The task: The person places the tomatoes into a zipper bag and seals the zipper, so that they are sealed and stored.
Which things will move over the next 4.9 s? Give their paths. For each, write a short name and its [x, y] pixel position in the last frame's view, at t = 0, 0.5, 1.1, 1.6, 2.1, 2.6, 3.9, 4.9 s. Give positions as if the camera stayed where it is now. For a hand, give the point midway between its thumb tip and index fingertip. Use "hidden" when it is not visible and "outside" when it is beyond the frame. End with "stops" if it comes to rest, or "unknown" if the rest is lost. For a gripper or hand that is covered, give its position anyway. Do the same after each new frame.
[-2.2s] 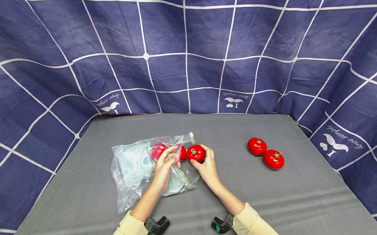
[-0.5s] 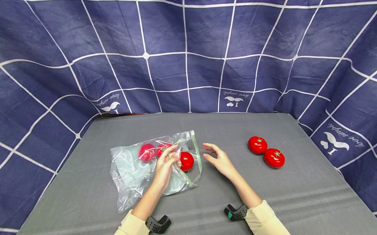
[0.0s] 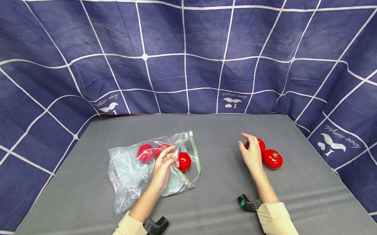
red tomato: [257, 146] [254, 145] [247, 148] [238, 141] [218, 144] [203, 151] [196, 151] [192, 151]
right hand: [240, 139] [250, 143] [246, 146] [236, 140] [217, 143] [200, 152] [195, 152] [190, 152]

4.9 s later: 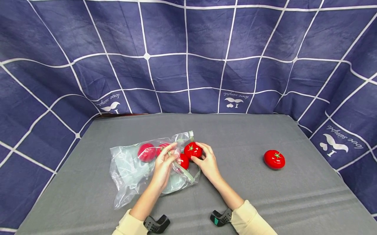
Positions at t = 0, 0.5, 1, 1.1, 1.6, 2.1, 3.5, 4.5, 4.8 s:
red tomato: [193, 151] [189, 150] [186, 150] [186, 150] [185, 151] [178, 154] stops
red tomato: [274, 159] [274, 159] [274, 159] [274, 159] [274, 159] [274, 159] [274, 160] [253, 160] [240, 156]
right hand: [191, 151] [187, 151] [184, 152] [184, 152] [182, 154] [191, 149] [280, 157] [254, 159] [240, 157]

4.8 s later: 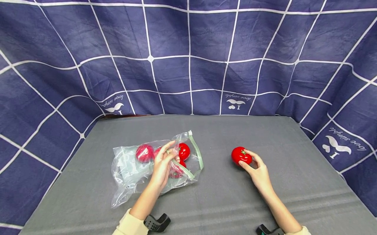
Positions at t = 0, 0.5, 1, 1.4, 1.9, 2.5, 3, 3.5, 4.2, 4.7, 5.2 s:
red tomato: [242, 156] [216, 153] [201, 150] [193, 153] [189, 153] stops
right hand: [242, 157] [213, 156] [197, 153] [189, 156] [186, 156] [184, 158] [188, 157] [189, 158] [207, 144] [210, 144] [210, 148]

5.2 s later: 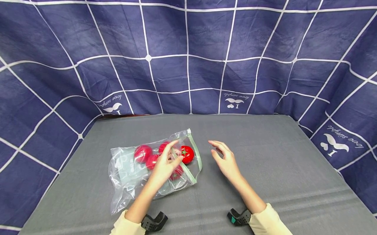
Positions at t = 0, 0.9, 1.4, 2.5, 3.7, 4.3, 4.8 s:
clear zipper bag: [152, 170] [152, 171] [152, 171] [153, 170] [157, 170] [161, 174] [166, 177]
red tomato: [174, 171] [174, 171] [174, 171] [174, 171] [173, 175] [184, 181] [192, 177]
red tomato: [167, 149] [167, 149] [167, 149] [167, 149] [160, 150] [159, 153] [159, 156]
red tomato: [186, 155] [186, 155] [186, 155] [186, 155] [181, 159] [171, 167] [175, 166]
red tomato: [143, 154] [143, 154] [143, 154] [143, 154] hidden [144, 159] [143, 166]
red tomato: [153, 162] [153, 162] [153, 162] [153, 162] [152, 172] [152, 180] [159, 182]
left hand: [178, 150] [181, 148] [180, 132] [188, 133] [178, 126] [168, 125] [162, 128]
right hand: [208, 147] [198, 171] [192, 186] [186, 188] [200, 189] [209, 177] [216, 164]

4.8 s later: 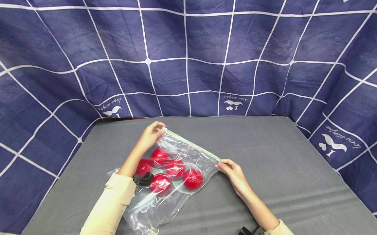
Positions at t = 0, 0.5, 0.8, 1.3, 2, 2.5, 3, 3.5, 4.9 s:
clear zipper bag: [166, 180] [174, 180] [180, 180] [182, 176] [183, 178] [184, 178] [184, 178] [183, 179] [178, 175]
red tomato: [193, 179] [200, 174] [208, 167] [207, 162] [206, 161] [206, 161] hidden hidden [203, 159]
red tomato: [160, 157] [163, 162] [169, 166] [170, 166] [170, 166] [170, 166] [170, 166] [170, 166] [165, 166]
red tomato: [175, 168] [181, 166] [189, 165] [188, 163] [188, 164] [188, 164] [188, 164] [188, 164] [185, 166]
red tomato: [143, 168] [146, 175] [154, 181] [156, 183] [158, 184] [158, 184] [158, 184] [158, 184] [154, 186]
red tomato: [160, 184] [169, 183] [181, 183] [182, 182] [182, 182] [182, 182] [182, 182] [182, 182] [178, 185]
left hand: [162, 130] [157, 136] [158, 136] [160, 136] [164, 140] [166, 141] [167, 144] [168, 146] [140, 137]
right hand: [216, 166] [220, 155] [224, 143] [219, 135] [183, 128] [167, 135] [170, 139] [172, 141] [222, 140]

